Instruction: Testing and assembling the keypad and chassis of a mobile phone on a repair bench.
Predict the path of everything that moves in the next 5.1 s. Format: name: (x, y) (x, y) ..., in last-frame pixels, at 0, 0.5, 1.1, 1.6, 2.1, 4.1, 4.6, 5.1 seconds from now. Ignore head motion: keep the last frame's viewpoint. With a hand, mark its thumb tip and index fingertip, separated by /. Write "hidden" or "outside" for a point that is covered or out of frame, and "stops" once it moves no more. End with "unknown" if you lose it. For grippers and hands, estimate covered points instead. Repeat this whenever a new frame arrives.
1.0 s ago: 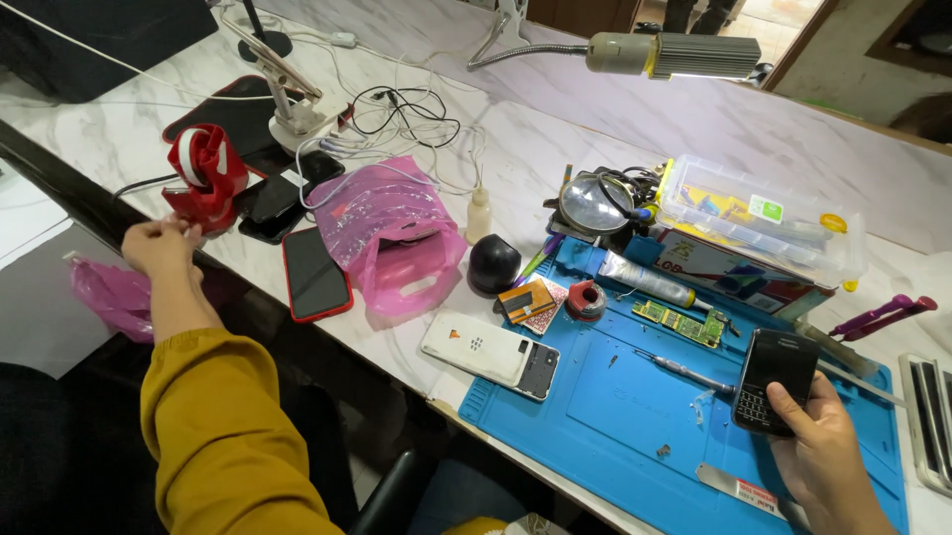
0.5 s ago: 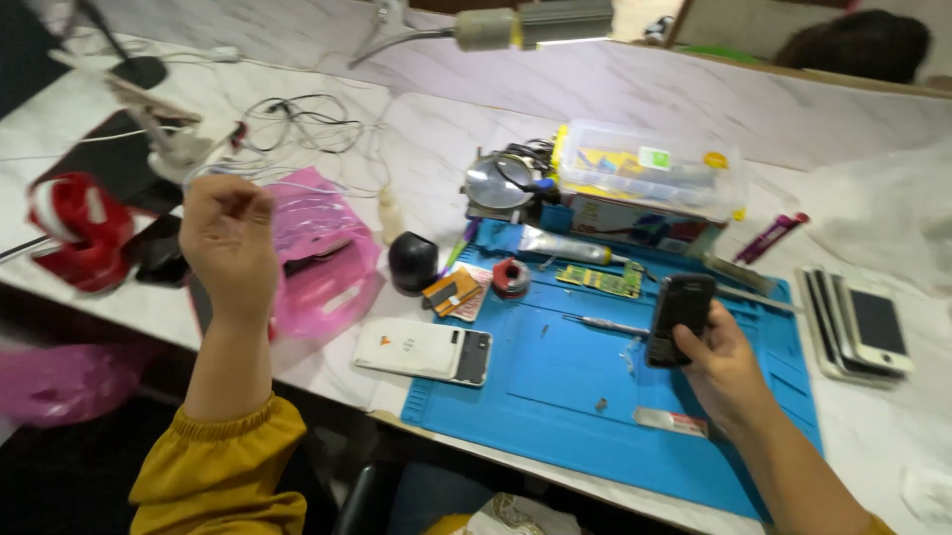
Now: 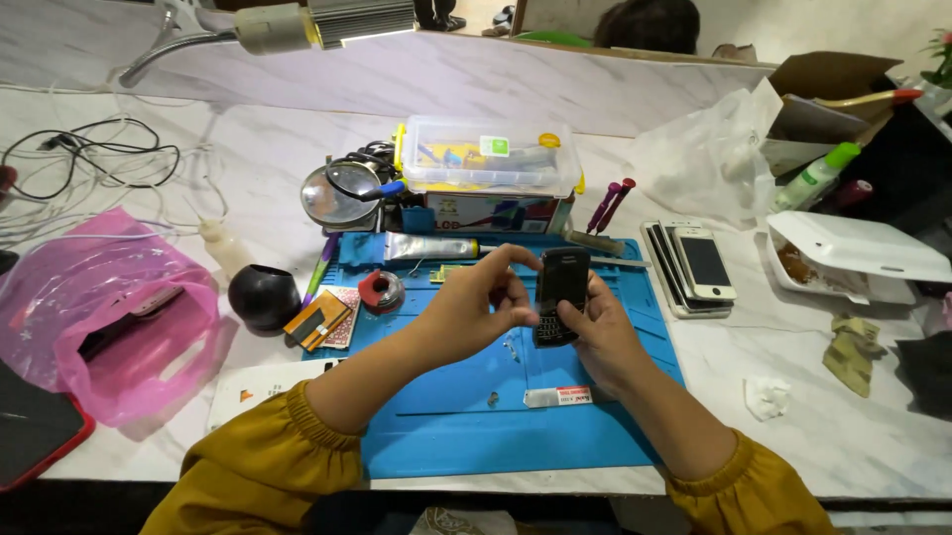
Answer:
black keypad phone: (562, 296) (550, 307) (552, 307) (543, 326) (553, 306) (556, 326) (553, 326) (547, 324)
left hand: (539, 317)/(536, 269) (524, 318)/(511, 282) (521, 311)/(510, 293) (532, 333)/(528, 326) (521, 299)/(511, 283) unknown
right hand: (558, 302)/(563, 289) (544, 313)/(555, 298) (544, 317)/(555, 300) (545, 328)/(534, 312) (547, 314)/(553, 285) (555, 323)/(567, 284) (553, 320)/(565, 284) (553, 315)/(555, 292)

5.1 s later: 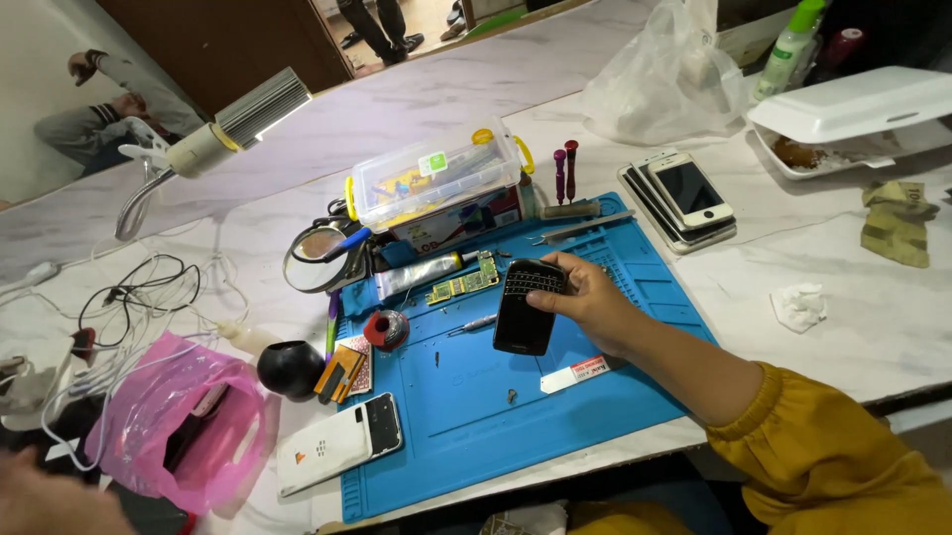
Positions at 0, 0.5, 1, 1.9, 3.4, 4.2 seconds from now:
black keypad phone: (528, 308) (531, 308) (525, 312) (520, 320) (524, 334) (533, 333)
right hand: (528, 298)/(527, 275) (523, 291)/(522, 283) (518, 299)/(516, 291) (513, 309)/(513, 299) (518, 321)/(513, 310) (542, 319)/(527, 320)

